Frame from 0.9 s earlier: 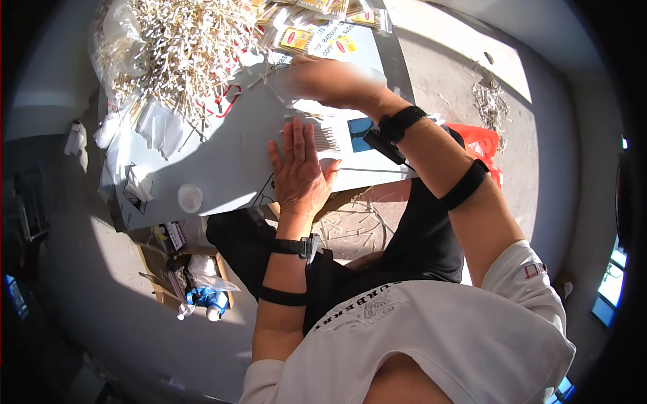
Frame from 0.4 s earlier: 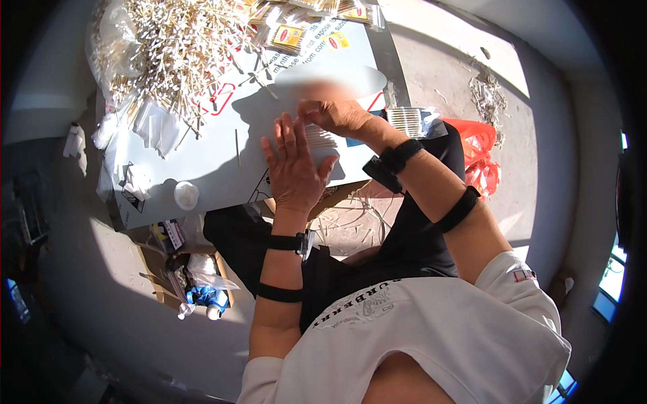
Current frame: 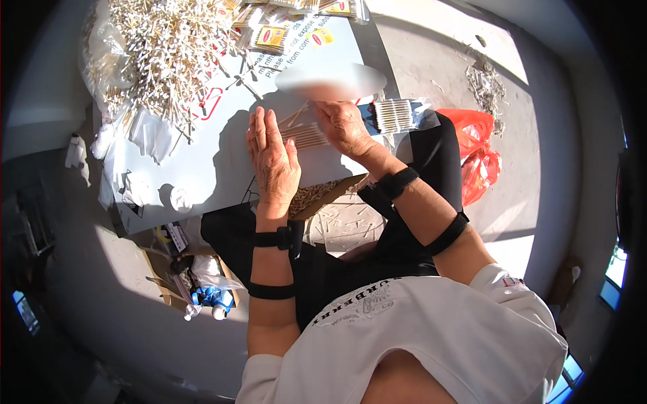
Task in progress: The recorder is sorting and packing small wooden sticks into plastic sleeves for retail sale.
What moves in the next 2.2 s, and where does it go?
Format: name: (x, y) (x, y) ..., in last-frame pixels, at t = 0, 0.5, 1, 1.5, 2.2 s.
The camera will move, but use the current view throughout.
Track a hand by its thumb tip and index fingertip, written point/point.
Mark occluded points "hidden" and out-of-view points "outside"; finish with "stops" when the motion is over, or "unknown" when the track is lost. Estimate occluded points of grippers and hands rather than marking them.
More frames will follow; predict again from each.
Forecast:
row of wooden cotton swabs: (301, 134) (304, 133) (309, 129) (320, 141) (318, 133)
left hand: (298, 139)/(270, 110) (304, 141)/(278, 113) (306, 127)/(279, 101) (327, 157)/(304, 121) (280, 127)/(272, 103)
right hand: (317, 110)/(304, 92) (318, 122)/(311, 113) (326, 106)/(316, 91) (339, 116)/(330, 103) (336, 109)/(332, 92)

